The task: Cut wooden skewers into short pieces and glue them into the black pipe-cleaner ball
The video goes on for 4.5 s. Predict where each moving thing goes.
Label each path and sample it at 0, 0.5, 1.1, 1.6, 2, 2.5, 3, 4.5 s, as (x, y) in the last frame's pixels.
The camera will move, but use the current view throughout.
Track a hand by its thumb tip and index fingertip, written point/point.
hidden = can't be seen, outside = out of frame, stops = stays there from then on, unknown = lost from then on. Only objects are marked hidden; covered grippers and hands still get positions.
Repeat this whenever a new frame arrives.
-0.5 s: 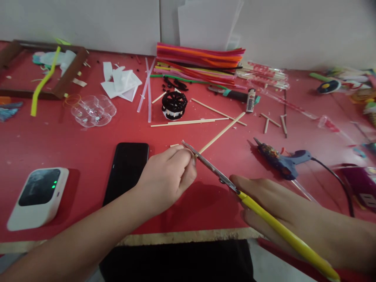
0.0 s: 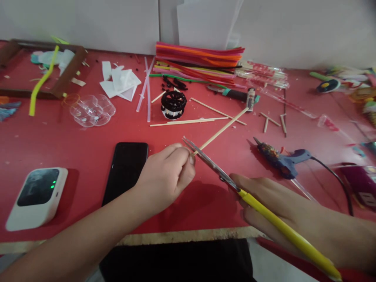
yellow-handled scissors: hidden (238, 190) (234, 186) (232, 185) (234, 185) (230, 180) (228, 179) (224, 179)
long wooden skewer: (222, 131) (217, 130) (210, 132) (206, 132) (208, 132) (207, 129) (205, 123) (202, 124)
left hand: (189, 158)/(187, 171) (189, 157)/(184, 172) (190, 158)/(186, 169) (188, 157)/(182, 172) (189, 154)/(180, 171) (185, 153)/(175, 163) (186, 150)/(179, 162) (180, 152)/(179, 164)

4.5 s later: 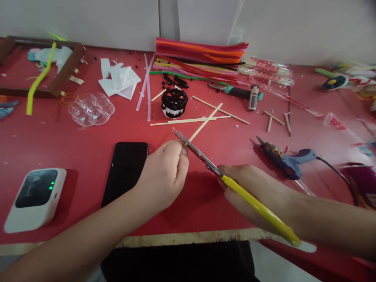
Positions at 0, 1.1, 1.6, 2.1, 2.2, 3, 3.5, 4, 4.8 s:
yellow-handled scissors: (226, 180) (226, 178) (224, 175) (237, 182) (242, 185) (228, 189) stops
long wooden skewer: (204, 124) (206, 125) (207, 118) (193, 106) (205, 110) (209, 151) (195, 154) (196, 151) hidden
left hand: (181, 152)/(180, 165) (183, 150)/(177, 159) (181, 144)/(177, 155) (172, 137)/(170, 155) (175, 139)/(173, 161) (191, 158)/(190, 169) (186, 160)/(182, 166) (187, 157)/(181, 164) (183, 161)/(186, 166)
right hand: (227, 192)/(229, 194) (227, 191)/(229, 193) (214, 183)/(227, 188) unknown

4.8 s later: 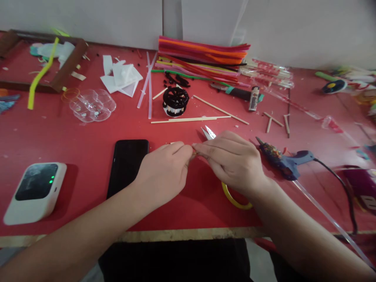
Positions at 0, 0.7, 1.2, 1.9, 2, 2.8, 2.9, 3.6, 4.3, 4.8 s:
long wooden skewer: hidden hidden (210, 139) (205, 136) (204, 136) (227, 141) (256, 125) (209, 133) (196, 130) (197, 127)
short wooden skewer piece: hidden hidden hidden hidden hidden (179, 127) (179, 134) (194, 150) stops
left hand: (182, 158)/(185, 164) (188, 156)/(185, 165) (174, 143)/(173, 143) (175, 143)/(177, 142) (173, 144)/(176, 145) (180, 130)/(184, 121) (182, 131)/(184, 126) (200, 154)/(195, 140) (198, 152)/(189, 141) (199, 155)/(189, 142)
right hand: (208, 149)/(192, 152) (203, 153)/(192, 152) (213, 142)/(209, 143) (214, 139)/(201, 135) (212, 140)/(200, 136) (224, 128)/(224, 115) (220, 130)/(217, 125) (198, 146)/(198, 149) (193, 166)/(191, 138) (198, 156)/(187, 151)

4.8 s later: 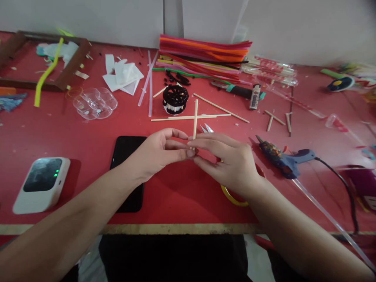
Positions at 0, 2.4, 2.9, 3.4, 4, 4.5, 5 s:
yellow-handled scissors: (223, 163) hidden (261, 196) (251, 196) (244, 194) (240, 192) (238, 192)
long wooden skewer: (196, 124) (195, 124) (205, 141) (205, 146) (202, 148) stops
short wooden skewer piece: (193, 150) (189, 148) (194, 162) (194, 166) hidden hidden hidden
left hand: (196, 151)/(187, 139) (195, 148)/(178, 135) (202, 167)/(186, 147) (198, 173)/(185, 151) (197, 173)/(186, 153) (195, 170)/(185, 151) (193, 171)/(184, 151)

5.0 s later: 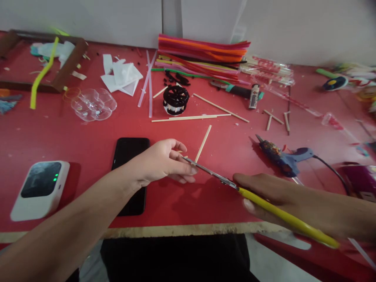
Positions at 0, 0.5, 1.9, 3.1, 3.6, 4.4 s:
yellow-handled scissors: (242, 192) (241, 191) (242, 192) (247, 179) (205, 161) (222, 171)
long wooden skewer: (203, 146) (201, 146) (205, 147) (218, 129) (193, 102) (206, 112)
left hand: (196, 172)/(186, 152) (195, 171)/(185, 151) (198, 173)/(186, 152) (187, 156)/(181, 157) (172, 127)/(175, 135) (180, 137)/(179, 149)
right hand: (237, 205)/(249, 210) (237, 205)/(249, 209) (249, 202)/(253, 204) (243, 192)/(251, 195) (206, 167)/(216, 168) (217, 179)/(222, 181)

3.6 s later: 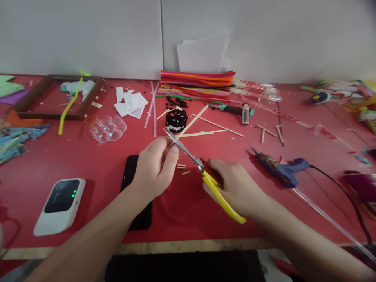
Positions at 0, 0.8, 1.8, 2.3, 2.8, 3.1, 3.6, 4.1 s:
yellow-handled scissors: (205, 175) (221, 183) (221, 186) (228, 190) (226, 190) (227, 189) (221, 179) (219, 179)
long wooden skewer: (190, 125) (201, 132) (199, 137) (203, 140) (200, 139) (203, 140) (195, 135) (194, 136)
left hand: (174, 146)/(176, 152) (181, 154)/(180, 164) (180, 157)/(178, 169) (183, 160)/(182, 172) (183, 161)/(181, 173) (185, 159)/(180, 173) (182, 151)/(182, 170) (180, 158)/(178, 167)
right hand: (206, 180)/(215, 180) (217, 191)/(222, 193) (216, 197)/(224, 201) (224, 198)/(231, 200) (226, 196)/(227, 199) (227, 198)/(228, 198) (222, 188)/(225, 192) (222, 188)/(225, 192)

